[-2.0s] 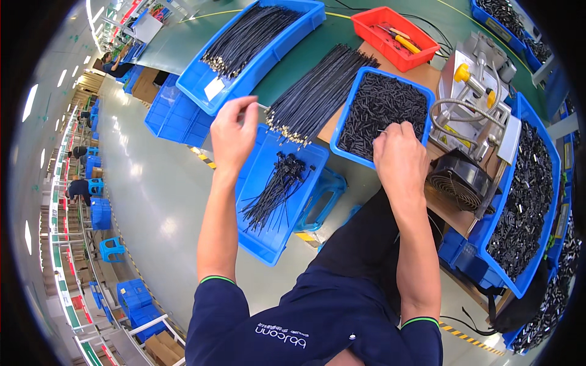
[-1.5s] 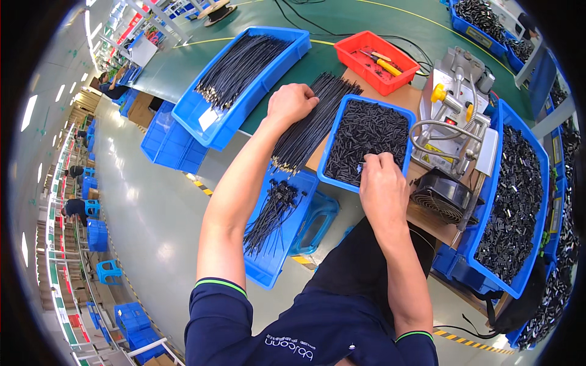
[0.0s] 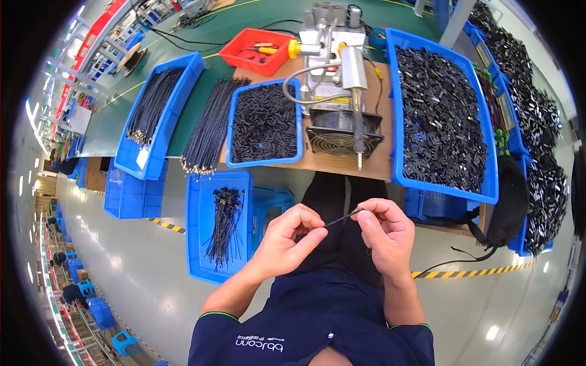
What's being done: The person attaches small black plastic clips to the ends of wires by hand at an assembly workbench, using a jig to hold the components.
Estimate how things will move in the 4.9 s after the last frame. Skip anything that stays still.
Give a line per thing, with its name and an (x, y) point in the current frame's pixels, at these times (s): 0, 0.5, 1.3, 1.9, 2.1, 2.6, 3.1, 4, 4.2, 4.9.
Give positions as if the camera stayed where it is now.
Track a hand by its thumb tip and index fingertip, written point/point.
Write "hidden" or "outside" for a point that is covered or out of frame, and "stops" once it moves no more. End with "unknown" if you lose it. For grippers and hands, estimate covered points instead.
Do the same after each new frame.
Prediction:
thin black cable: (316, 229) (336, 226) (340, 226) (339, 225) (332, 225) (327, 226) (323, 228) (332, 222) stops
small black connector: hidden hidden hidden hidden hidden hidden (432, 133) (370, 218) (368, 218) (363, 219)
short black sleeve: (343, 218) (360, 220) hidden hidden hidden hidden hidden hidden hidden hidden
left hand: (319, 235)/(314, 229) (350, 228)/(347, 226) (356, 228)/(355, 223) (355, 226)/(354, 223) (349, 227)/(348, 223) (342, 228)/(344, 223) (339, 229)/(342, 224) (348, 224)/(345, 224) stops
right hand: (359, 219)/(357, 206) (368, 227)/(366, 218) (374, 222)/(370, 207) (438, 179)/(436, 175) (443, 143)/(442, 138) (423, 138)/(427, 137) (432, 130)/(438, 130) (367, 225)/(366, 210) (364, 226)/(364, 212) (361, 226)/(360, 211)

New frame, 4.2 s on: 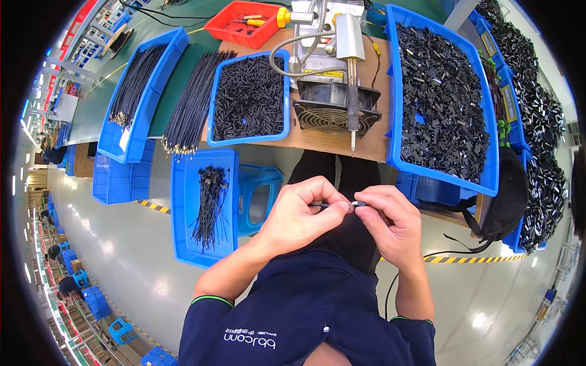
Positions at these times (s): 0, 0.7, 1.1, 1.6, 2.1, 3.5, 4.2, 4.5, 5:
thin black cable: (320, 204) (320, 204) (317, 194) (321, 185) (324, 179) (325, 160) (322, 167) (315, 174) (261, 199)
small black connector: (360, 203) (355, 204) (352, 193) (356, 182) (358, 176) (356, 159) (353, 166) (352, 176) (290, 188)
thin solder wire: hidden hidden (375, 197) (357, 191) (358, 182) (355, 166) (353, 173) (369, 180) (302, 177)
left hand: (340, 207)/(336, 206) (339, 206)/(334, 207) (332, 198)/(328, 199) (334, 188)/(330, 188) (337, 181)/(333, 180) (335, 162)/(329, 159) (332, 170)/(327, 168) (333, 178)/(329, 180) (268, 199)/(269, 201)
right hand: (356, 212)/(355, 196) (353, 211)/(351, 195) (374, 203)/(374, 201) (357, 199)/(366, 195) (358, 189)/(364, 187) (356, 173)/(360, 170) (354, 181)/(359, 178) (362, 187)/(365, 176) (298, 190)/(297, 181)

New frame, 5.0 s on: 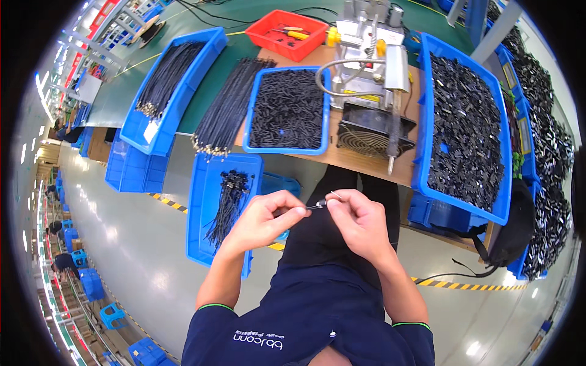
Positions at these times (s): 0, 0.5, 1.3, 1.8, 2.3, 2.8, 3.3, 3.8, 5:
thin black cable: (291, 210) (219, 197) hidden hidden hidden hidden hidden hidden hidden
thin black cable: hidden hidden hidden hidden (221, 80) (220, 89) (327, 225) (351, 229) (355, 228)
short black sleeve: hidden hidden hidden hidden hidden (279, 167) (357, 219) (372, 224) hidden
thin solder wire: (334, 194) (281, 114) (284, 118) hidden hidden hidden hidden hidden hidden
left hand: (298, 211)/(298, 213) (219, 186)/(214, 185) (233, 84)/(228, 83) (229, 81)/(224, 81) (227, 71)/(225, 75) (230, 81)/(226, 81) (335, 230)/(333, 220) (365, 232)/(361, 232) (372, 233)/(371, 228)
right hand: (330, 205)/(329, 197) (278, 120)/(289, 119) (285, 121)/(292, 118) (281, 122)/(290, 121) (278, 120)/(284, 121) (280, 176)/(281, 160) (364, 219)/(363, 208) (388, 230)/(386, 219) (464, 184)/(462, 180)

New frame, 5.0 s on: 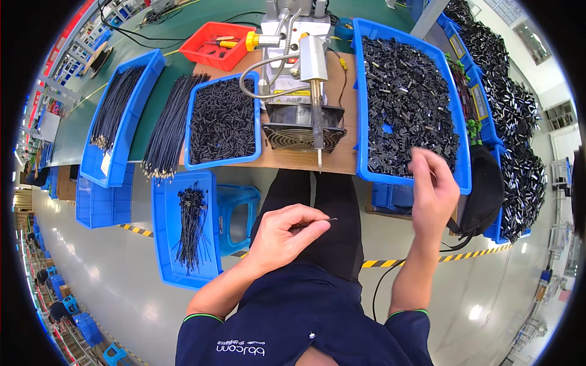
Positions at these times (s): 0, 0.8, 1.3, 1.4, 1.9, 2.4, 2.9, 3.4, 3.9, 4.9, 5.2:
thin black cable: (302, 225) (290, 222) (299, 220) (299, 220) (297, 220) (296, 218) (294, 203) (296, 197) (297, 193) (295, 178) (295, 178)
small black connector: hidden (404, 133) (343, 213) (338, 214) (330, 216) (330, 212) (329, 197) (327, 192) (327, 189) (326, 173) (326, 173)
thin solder wire: hidden hidden hidden hidden hidden (335, 219) (344, 204) (326, 198) (326, 193) (325, 178) (324, 178)
left hand: (321, 227)/(319, 222) (308, 220)/(309, 217) (318, 220)/(318, 219) (317, 221)/(317, 219) (315, 220)/(312, 221) (314, 217)/(310, 219) (310, 203)/(308, 203) (309, 198)/(306, 197) (309, 193)/(305, 193) (306, 177)/(303, 178) (307, 177)/(303, 177)
right hand: (412, 161)/(410, 156) (405, 142)/(405, 136) (344, 218)/(344, 206) (340, 220)/(340, 208) (331, 222)/(332, 211) (331, 223)/(335, 208) (342, 215)/(345, 216) (329, 205)/(331, 201) (328, 198)/(331, 195) (326, 185)/(329, 181) (324, 183)/(328, 180)

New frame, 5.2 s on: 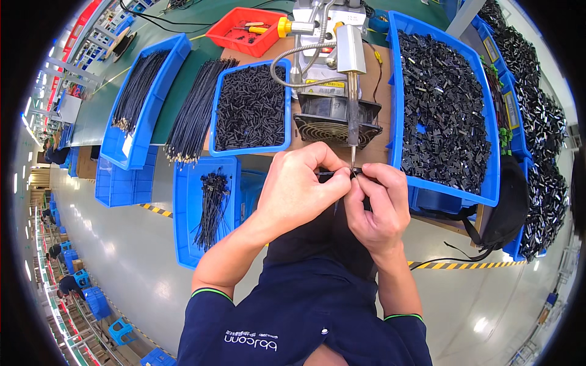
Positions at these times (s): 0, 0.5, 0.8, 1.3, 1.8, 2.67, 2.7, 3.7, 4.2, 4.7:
thin black cable: (325, 173) (325, 174) (324, 179) (306, 187) (220, 202) hidden hidden hidden hidden hidden
thin black cable: hidden hidden hidden hidden hidden hidden hidden (272, 219) (321, 224) (327, 221)
small black connector: (357, 171) (357, 171) (355, 176) (338, 186) (239, 190) hidden hidden hidden hidden hidden
short black sleeve: hidden hidden hidden hidden hidden (248, 127) (246, 129) (305, 202) (348, 222) hidden
thin solder wire: (355, 176) (354, 179) (352, 183) (363, 197) (272, 156) hidden hidden hidden hidden hidden
left hand: (337, 174)/(333, 173) (338, 174)/(333, 174) (336, 180)/(331, 179) (317, 182)/(316, 188) (233, 195)/(229, 197) (208, 87)/(204, 87) (211, 86)/(206, 87) (262, 216)/(271, 213) (337, 227)/(335, 224) (339, 222)/(337, 222)
right hand: (355, 182)/(359, 179) (353, 184)/(358, 181) (353, 189)/(358, 186) (362, 204)/(360, 200) (269, 164)/(271, 155) (251, 131)/(252, 124) (249, 134)/(250, 125) (313, 208)/(309, 189) (352, 227)/(349, 213) (368, 217)/(365, 202)

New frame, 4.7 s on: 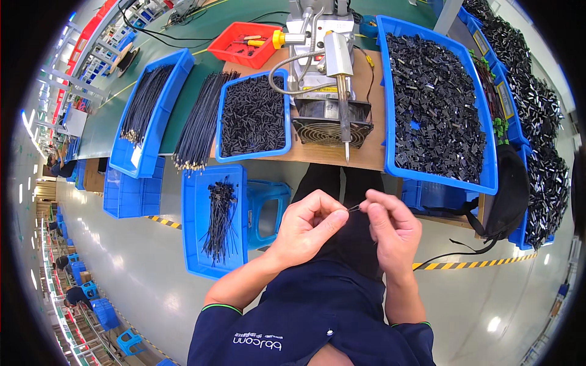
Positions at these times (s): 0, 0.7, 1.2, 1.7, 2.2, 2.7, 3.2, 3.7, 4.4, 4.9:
thin black cable: (328, 216) (329, 218) (334, 218) (330, 216) (312, 211) (318, 209) (323, 211) (324, 209) (320, 204) (321, 193)
small black connector: hidden hidden hidden hidden (416, 130) (420, 179) (363, 211) (358, 207) (356, 201) (355, 189)
thin solder wire: hidden hidden hidden hidden hidden hidden hidden (367, 224) (375, 200) (355, 198)
left hand: (339, 216)/(338, 217) (346, 218)/(342, 219) (355, 218)/(352, 214) (347, 218)/(346, 215) (329, 212)/(333, 203) (335, 210)/(339, 207) (340, 213)/(340, 212) (341, 210)/(339, 209) (337, 206)/(334, 207) (337, 194)/(334, 194)
right hand: (366, 210)/(363, 196) (364, 209)/(362, 195) (363, 213)/(364, 206) (433, 138)/(430, 133) (414, 136)/(417, 129) (422, 177)/(410, 173) (363, 216)/(363, 202) (359, 214)/(359, 203) (370, 213)/(374, 212) (356, 205)/(362, 202)

